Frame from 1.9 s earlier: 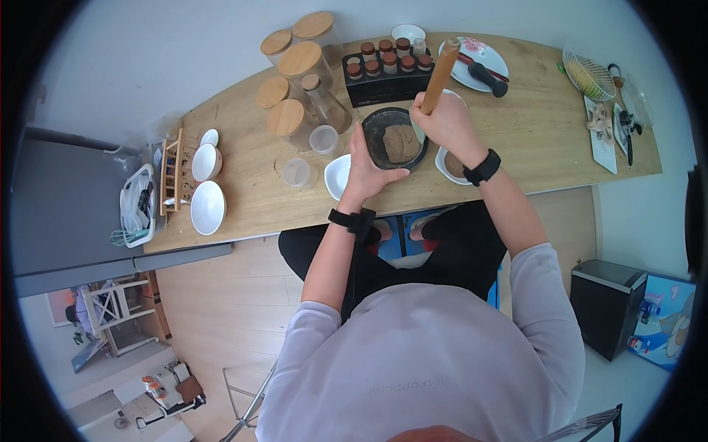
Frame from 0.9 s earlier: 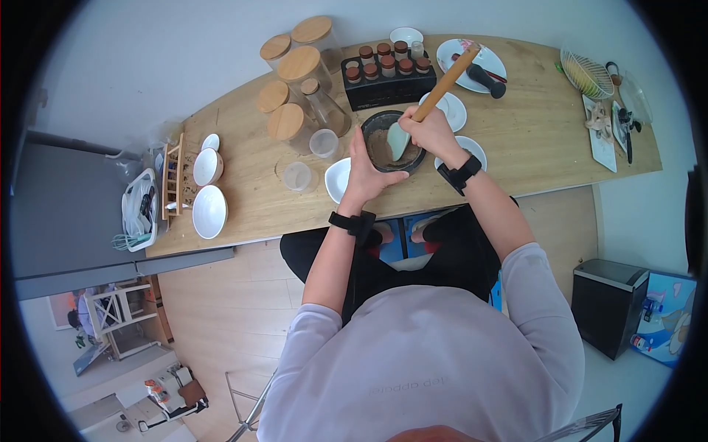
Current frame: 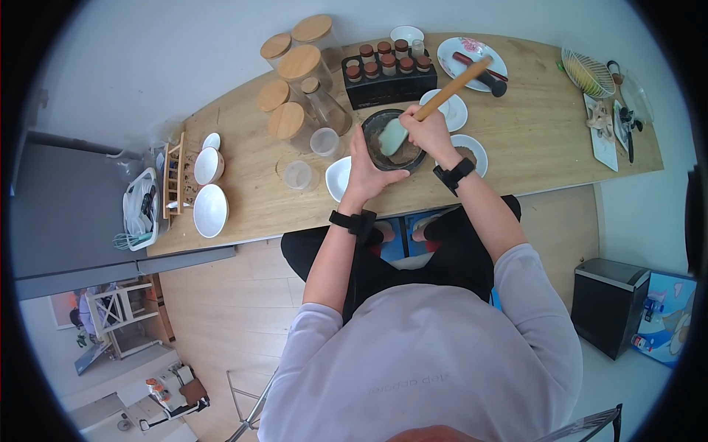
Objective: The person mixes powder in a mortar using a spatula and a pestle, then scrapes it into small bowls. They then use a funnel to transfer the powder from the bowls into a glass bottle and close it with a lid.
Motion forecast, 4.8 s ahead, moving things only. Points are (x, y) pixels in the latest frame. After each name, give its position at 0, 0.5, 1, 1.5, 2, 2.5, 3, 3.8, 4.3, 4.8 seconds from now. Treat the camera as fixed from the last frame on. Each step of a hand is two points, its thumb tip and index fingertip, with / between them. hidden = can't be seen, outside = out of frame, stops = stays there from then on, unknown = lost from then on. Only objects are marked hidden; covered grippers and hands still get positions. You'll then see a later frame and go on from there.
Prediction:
right hand: (402, 119)/(402, 124) (403, 117)/(402, 123) (414, 111)/(419, 115) (399, 121)/(399, 127) (402, 121)/(403, 127) (394, 119)/(392, 125) (400, 118)/(400, 124) (393, 118)/(392, 122) (413, 109)/(419, 114) (397, 125)/(397, 128)

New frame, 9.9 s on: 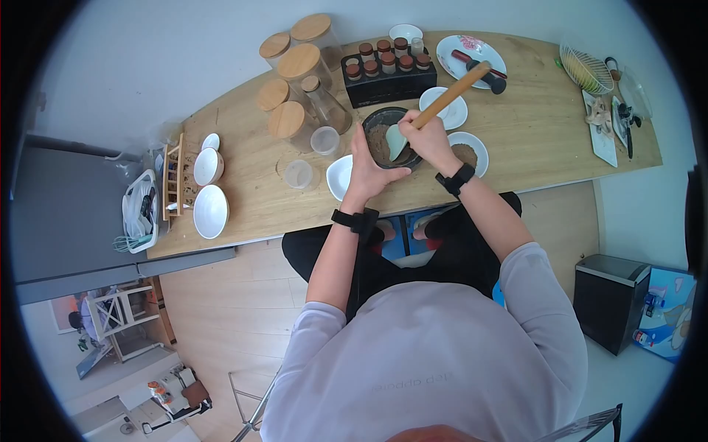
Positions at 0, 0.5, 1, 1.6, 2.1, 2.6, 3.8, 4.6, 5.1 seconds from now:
mint green spatula with wooden handle: (434, 109) (430, 102) (418, 111) (428, 96) (424, 99) (434, 101) (432, 97) (424, 109) (430, 109)

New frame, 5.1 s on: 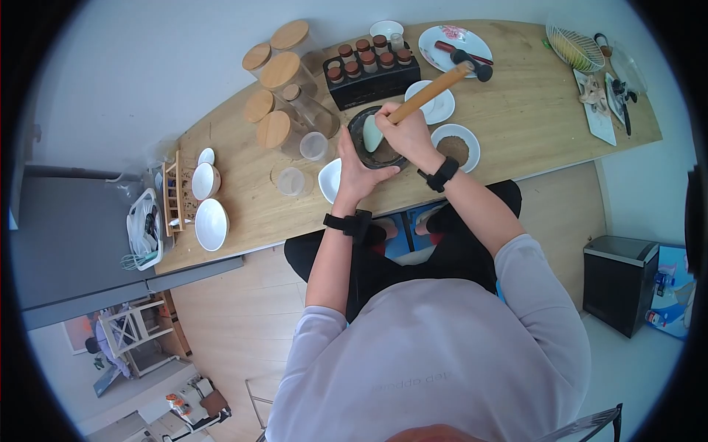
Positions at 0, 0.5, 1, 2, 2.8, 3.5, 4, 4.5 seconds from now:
mint green spatula with wooden handle: (412, 105) (407, 109) (405, 98) (414, 103) (396, 96) (412, 122) (453, 139) (414, 121)
left hand: (400, 170)/(341, 127) (397, 170)/(340, 128) (398, 170)/(341, 126) (399, 170)/(342, 128) (396, 171)/(339, 128) (398, 172)/(341, 128) (387, 178)/(338, 146) (385, 174)/(344, 145)
right hand: (379, 117)/(381, 121) (376, 128)/(380, 132) (384, 117)/(385, 120) (377, 120)/(377, 124) (388, 114)/(398, 116) (374, 131)/(376, 131) (418, 128)/(415, 119) (384, 133)/(381, 130)

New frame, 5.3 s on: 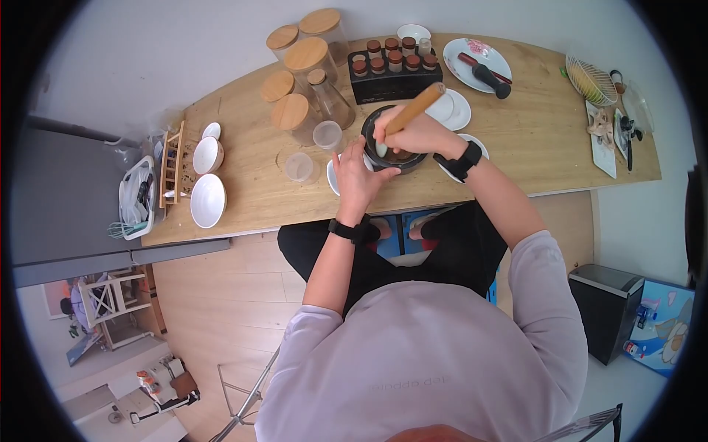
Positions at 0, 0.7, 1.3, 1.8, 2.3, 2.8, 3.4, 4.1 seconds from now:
mint green spatula with wooden handle: (404, 118) (436, 89) (446, 123) (425, 117) (400, 92) (438, 89) (437, 112) (429, 105)
right hand: (388, 142)/(384, 144) (408, 118)/(404, 120) (418, 127)/(420, 131) (402, 129)/(416, 127) (378, 112)/(396, 124) (407, 92)/(420, 112) (401, 122)/(411, 129) (396, 116)/(405, 118)

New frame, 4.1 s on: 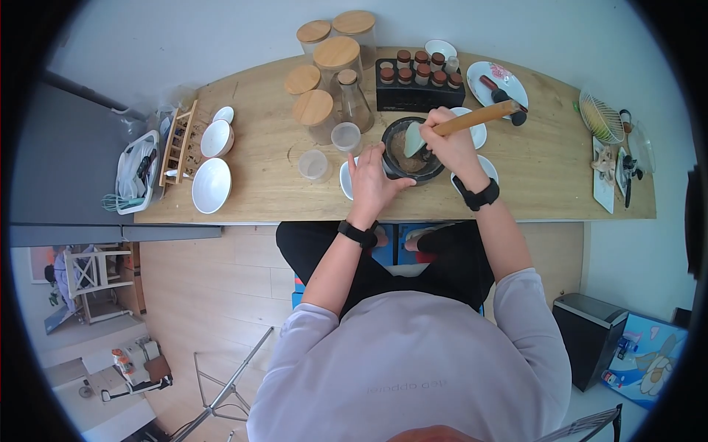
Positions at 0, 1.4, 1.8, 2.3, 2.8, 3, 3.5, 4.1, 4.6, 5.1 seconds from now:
mint green spatula with wooden handle: (456, 124) (456, 146) (464, 137) (468, 138) (481, 149) (548, 174) (518, 146) (509, 120) stops
left hand: (410, 185)/(382, 146) (409, 184)/(381, 145) (411, 184)/(381, 145) (410, 185)/(382, 145) (407, 183)/(380, 146) (396, 177)/(374, 145) (372, 161)/(378, 151) (390, 180)/(382, 161) (416, 179)/(377, 134) (429, 182)/(386, 127)
right hand: (423, 129)/(431, 132) (424, 140)/(435, 150) (429, 136)/(440, 144) (433, 135)/(443, 141) (456, 137)/(462, 145) (541, 156)/(533, 155) (528, 139)/(519, 134) (539, 157)/(529, 149) (526, 151)/(515, 147) (527, 112)/(534, 103)

